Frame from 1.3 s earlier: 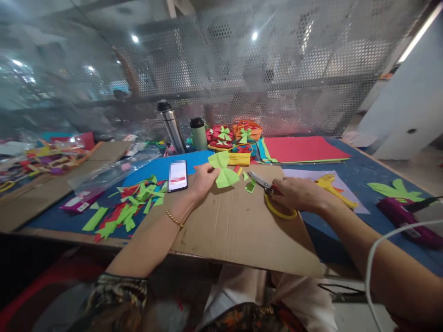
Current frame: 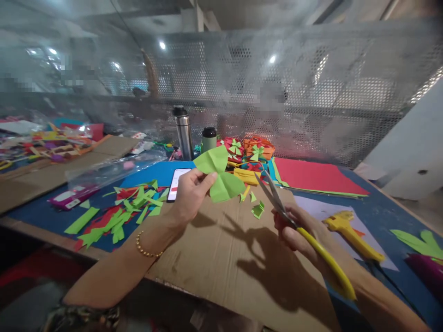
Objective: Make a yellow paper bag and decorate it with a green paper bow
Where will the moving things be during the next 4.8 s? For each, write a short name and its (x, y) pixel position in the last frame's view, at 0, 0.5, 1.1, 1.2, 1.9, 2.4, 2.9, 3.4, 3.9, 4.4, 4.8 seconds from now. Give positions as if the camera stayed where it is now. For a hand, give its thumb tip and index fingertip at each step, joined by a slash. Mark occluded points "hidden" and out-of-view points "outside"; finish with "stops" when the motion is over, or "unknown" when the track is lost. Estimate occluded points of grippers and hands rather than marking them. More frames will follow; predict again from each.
green paper bow cutout: (219, 173) (226, 181) (230, 184) (229, 184) (231, 185) (232, 185) (233, 186) (233, 187) (235, 190) stops
scissors with yellow and red handles: (289, 221) (274, 230) (275, 230) (275, 229) (276, 231) (277, 231) (278, 233) (280, 234) stops
left hand: (219, 174)/(216, 176) (226, 181)/(224, 184) (228, 185)/(225, 190) (230, 185)/(226, 190) (230, 186)/(227, 194) (232, 187)/(226, 195) (235, 188)/(231, 190) (234, 189)/(229, 194) (233, 190)/(229, 195) (234, 191)/(228, 199) (234, 192)/(228, 199)
right hand: (276, 224)/(273, 220) (262, 242)/(271, 236) (257, 238)/(272, 233) (257, 237)/(272, 233) (259, 238)/(274, 235) (259, 241)/(273, 236) (261, 243)/(271, 233) (262, 245)/(269, 232) (262, 245)/(268, 233) (264, 249)/(268, 232) (264, 249)/(268, 233)

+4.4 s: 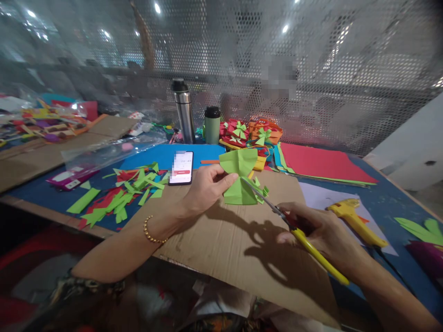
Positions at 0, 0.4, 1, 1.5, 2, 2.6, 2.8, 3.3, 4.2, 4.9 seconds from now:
green paper bow cutout: (241, 176) (240, 177) (240, 178) (237, 173) (278, 182) (275, 194) (267, 195) (234, 152) (262, 195) (270, 231)
scissors with yellow and red handles: (287, 221) (286, 221) (287, 222) (305, 208) (318, 197) (315, 203) (307, 203) (302, 204) (329, 185) (309, 201)
left hand: (239, 176)/(232, 184) (239, 176)/(232, 184) (238, 177)/(233, 183) (239, 173)/(234, 178) (286, 185)/(277, 187) (284, 196)/(275, 191) (273, 199)/(266, 195) (235, 154)/(227, 152) (265, 198)/(262, 193) (278, 236)/(288, 224)
right hand: (269, 234)/(271, 218) (268, 234)/(271, 218) (268, 233)/(272, 220) (282, 211)/(286, 204) (282, 202)/(289, 179) (284, 211)/(285, 186) (277, 213)/(278, 189) (285, 199)/(272, 197) (304, 183)/(297, 177) (282, 210)/(282, 195)

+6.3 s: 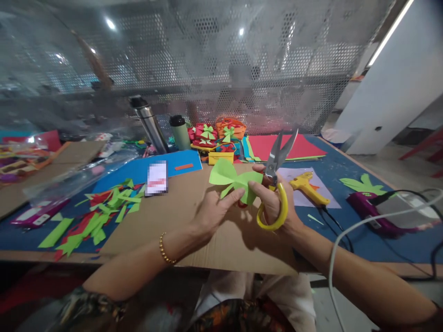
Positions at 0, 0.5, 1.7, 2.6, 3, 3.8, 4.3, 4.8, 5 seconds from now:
green paper bow cutout: (235, 181) (232, 181) (204, 161) (205, 163) (205, 164) (203, 165) (202, 168) stops
scissors with yellow and red handles: (271, 181) (267, 180) (249, 197) (250, 196) (251, 198) (251, 200) stops
left hand: (250, 189)/(247, 189) (241, 184)/(241, 184) (211, 170)/(214, 165) (213, 170)/(218, 157) (211, 172)/(216, 165) (204, 174)/(207, 168) (204, 177)/(208, 169) stops
right hand: (249, 180)/(255, 171) (243, 182)/(251, 173) (231, 207)/(243, 204) (232, 204)/(242, 204) (231, 204)/(240, 202) (231, 210)/(237, 203) (232, 215)/(245, 210) (230, 214)/(238, 207) (230, 214)/(237, 207)

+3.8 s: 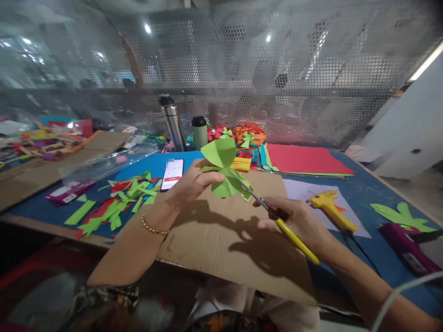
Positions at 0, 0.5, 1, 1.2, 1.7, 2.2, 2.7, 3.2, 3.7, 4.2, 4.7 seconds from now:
green paper bow cutout: (225, 169) (223, 171) (223, 174) (223, 173) (225, 175) (225, 174) (224, 173) (225, 173) (225, 173) (224, 175) (233, 175)
scissors with yellow and red handles: (271, 212) (269, 213) (269, 213) (268, 214) (267, 215) (269, 215) (269, 215) (270, 215) (269, 216) (273, 212) (290, 188)
left hand: (225, 177)/(228, 172) (224, 181)/(229, 173) (225, 183)/(232, 174) (225, 182)/(230, 175) (226, 184)/(230, 176) (227, 184)/(232, 177) (227, 183)/(232, 175) (227, 183)/(231, 173) (226, 183)/(233, 169) (224, 181)/(229, 172) (235, 184)/(234, 177)
right hand: (251, 220)/(253, 212) (252, 226)/(261, 221) (249, 224)/(253, 217) (248, 224)/(252, 216) (247, 224)/(251, 218) (247, 224)/(248, 216) (247, 221)/(251, 220) (248, 223)/(255, 225) (249, 223)/(254, 223) (253, 220)/(256, 216) (267, 194)/(267, 182)

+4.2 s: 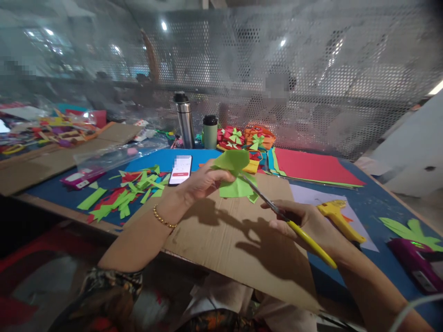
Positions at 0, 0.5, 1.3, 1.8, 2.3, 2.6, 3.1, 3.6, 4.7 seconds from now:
green paper bow cutout: (235, 174) (242, 175) (260, 220) (261, 216) (258, 216) (255, 190) (246, 187) (252, 184) (285, 179)
scissors with yellow and red handles: (281, 215) (300, 193) (291, 196) (299, 194) (296, 198) (310, 190) (269, 212) (276, 209) (322, 191)
left hand: (235, 180)/(240, 172) (244, 183)/(243, 177) (258, 231)/(269, 221) (257, 226)/(267, 218) (256, 226)/(269, 213) (257, 200)/(261, 191) (250, 195)/(251, 196) (266, 188)/(258, 211) (295, 199)/(283, 210)
right hand: (262, 220)/(263, 218) (277, 197)/(276, 185) (268, 203)/(267, 189) (277, 192)/(275, 184) (270, 200)/(270, 189) (287, 183)/(287, 181) (264, 209)/(258, 195) (273, 206)/(263, 192) (298, 185)/(296, 187)

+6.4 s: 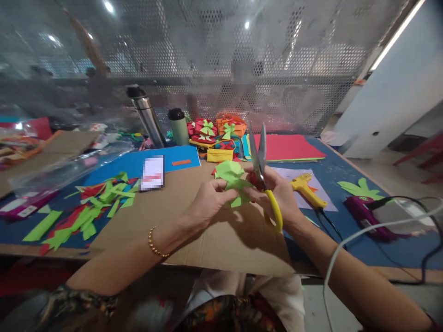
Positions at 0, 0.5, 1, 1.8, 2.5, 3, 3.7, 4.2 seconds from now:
green paper bow cutout: (233, 182) (235, 185) (230, 184) (207, 157) (208, 160) (209, 161) stops
scissors with yellow and red handles: (262, 184) (262, 183) (262, 180) (245, 197) (247, 195) (248, 195) stops
left hand: (243, 191)/(240, 195) (243, 192)/(239, 197) (234, 184)/(233, 189) (210, 163)/(205, 172) (215, 167)/(207, 178) (217, 168)/(207, 178) (215, 168)/(210, 176) (215, 168)/(213, 173)
right hand: (237, 188)/(244, 173) (240, 189)/(245, 177) (239, 182)/(246, 172) (226, 203)/(242, 203) (227, 199)/(238, 199) (229, 199)/(240, 199) (228, 201)/(238, 200) (231, 203)/(242, 204)

